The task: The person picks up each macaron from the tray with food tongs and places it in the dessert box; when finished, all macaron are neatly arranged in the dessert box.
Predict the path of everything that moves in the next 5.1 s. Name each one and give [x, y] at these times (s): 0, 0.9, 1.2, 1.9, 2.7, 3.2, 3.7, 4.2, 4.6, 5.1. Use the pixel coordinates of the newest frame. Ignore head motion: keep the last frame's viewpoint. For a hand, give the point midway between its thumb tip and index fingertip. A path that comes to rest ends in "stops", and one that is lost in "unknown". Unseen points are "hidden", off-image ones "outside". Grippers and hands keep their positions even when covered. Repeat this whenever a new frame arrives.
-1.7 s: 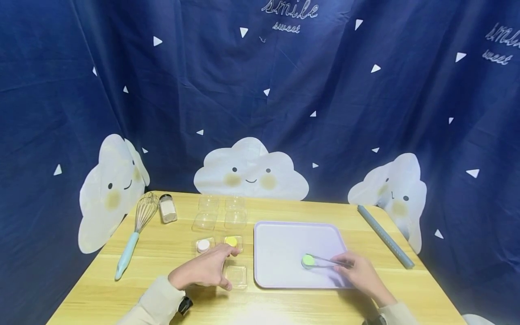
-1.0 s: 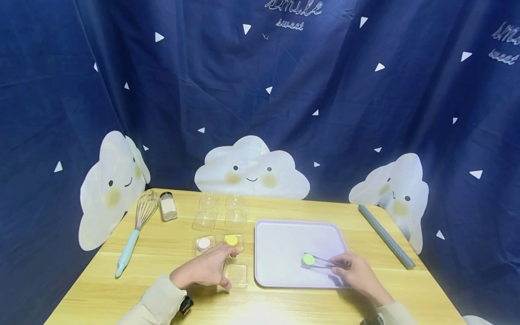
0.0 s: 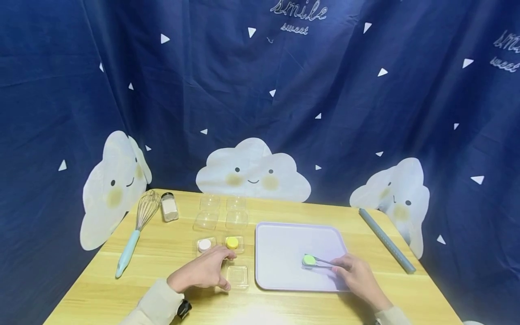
green macaron: [310, 260] [312, 229] [306, 216] [263, 216] [239, 266] [237, 273] stops
metal food tongs: [327, 265] [329, 235] [322, 224] [281, 218] [256, 261] [253, 267] [253, 267] [254, 263] [256, 253] [272, 235]
right hand: [331, 268] [336, 240] [329, 227] [287, 221] [260, 261] [256, 267] [256, 267] [258, 263] [263, 252] [279, 235]

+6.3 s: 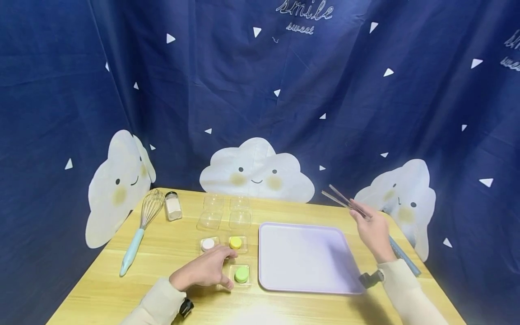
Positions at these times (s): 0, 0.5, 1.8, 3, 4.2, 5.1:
metal food tongs: [344, 201] [364, 216] [364, 243] stops
right hand: [352, 206] [370, 220] [370, 244] [369, 235] [313, 173] [242, 161]

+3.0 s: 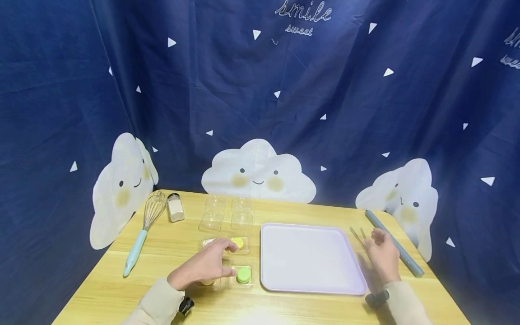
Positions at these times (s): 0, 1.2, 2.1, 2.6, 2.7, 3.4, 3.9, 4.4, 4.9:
clear plastic dessert box lid: [215, 203] [215, 203] [215, 203] [215, 203] [215, 203] [216, 204] [218, 199] [215, 191] [219, 183]
left hand: [235, 263] [203, 185] [208, 164] [206, 181] [206, 184] [214, 196] [211, 198] [209, 196] [207, 181]
right hand: [371, 235] [314, 173] [243, 162] [226, 183] [224, 186] [221, 193] [222, 191] [219, 187] [232, 176]

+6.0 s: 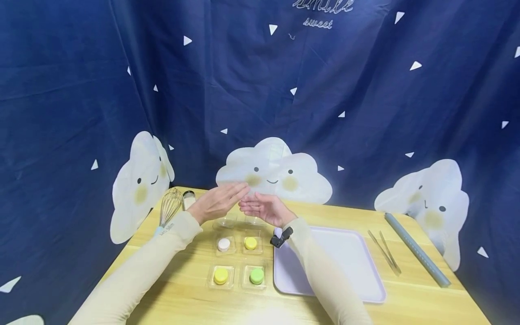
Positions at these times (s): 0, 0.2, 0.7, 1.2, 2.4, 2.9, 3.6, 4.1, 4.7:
clear plastic dessert box lid: [242, 200] [241, 200] [235, 195] [229, 212] [224, 239] stops
left hand: [239, 194] [237, 193] [233, 191] [224, 213] [220, 241] stops
right hand: [246, 197] [244, 199] [242, 197] [232, 213] [226, 242] stops

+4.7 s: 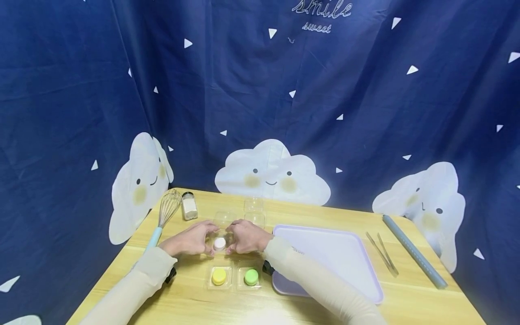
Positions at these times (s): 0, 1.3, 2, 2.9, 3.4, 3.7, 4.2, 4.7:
clear plastic dessert box lid: [253, 206] [253, 206] [253, 206] [253, 206] [256, 206] [256, 205] [255, 196] [257, 187]
left hand: [215, 243] [224, 194] [242, 172] [252, 191] [254, 201] [252, 206] [247, 199] [247, 183]
right hand: [224, 244] [233, 195] [266, 171] [267, 192] [263, 198] [261, 198] [256, 193] [264, 180]

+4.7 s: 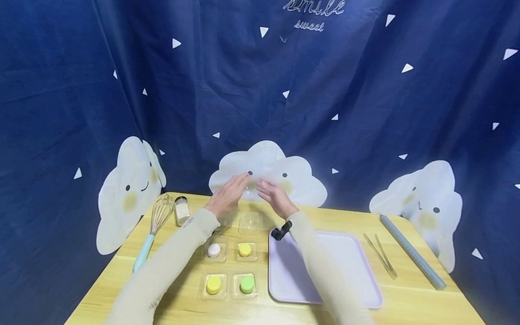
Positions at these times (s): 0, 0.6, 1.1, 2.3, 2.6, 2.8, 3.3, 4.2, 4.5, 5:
clear plastic dessert box lid: [251, 190] [256, 201] [255, 198] [249, 236] [247, 241] [246, 243] [246, 246] stops
left hand: [241, 186] [252, 195] [250, 192] [246, 236] [244, 243] [243, 245] [243, 249] [243, 250] [242, 249] [237, 219]
right hand: [258, 182] [255, 195] [258, 196] [251, 237] [248, 243] [247, 245] [248, 248] [249, 249] [249, 248] [247, 225]

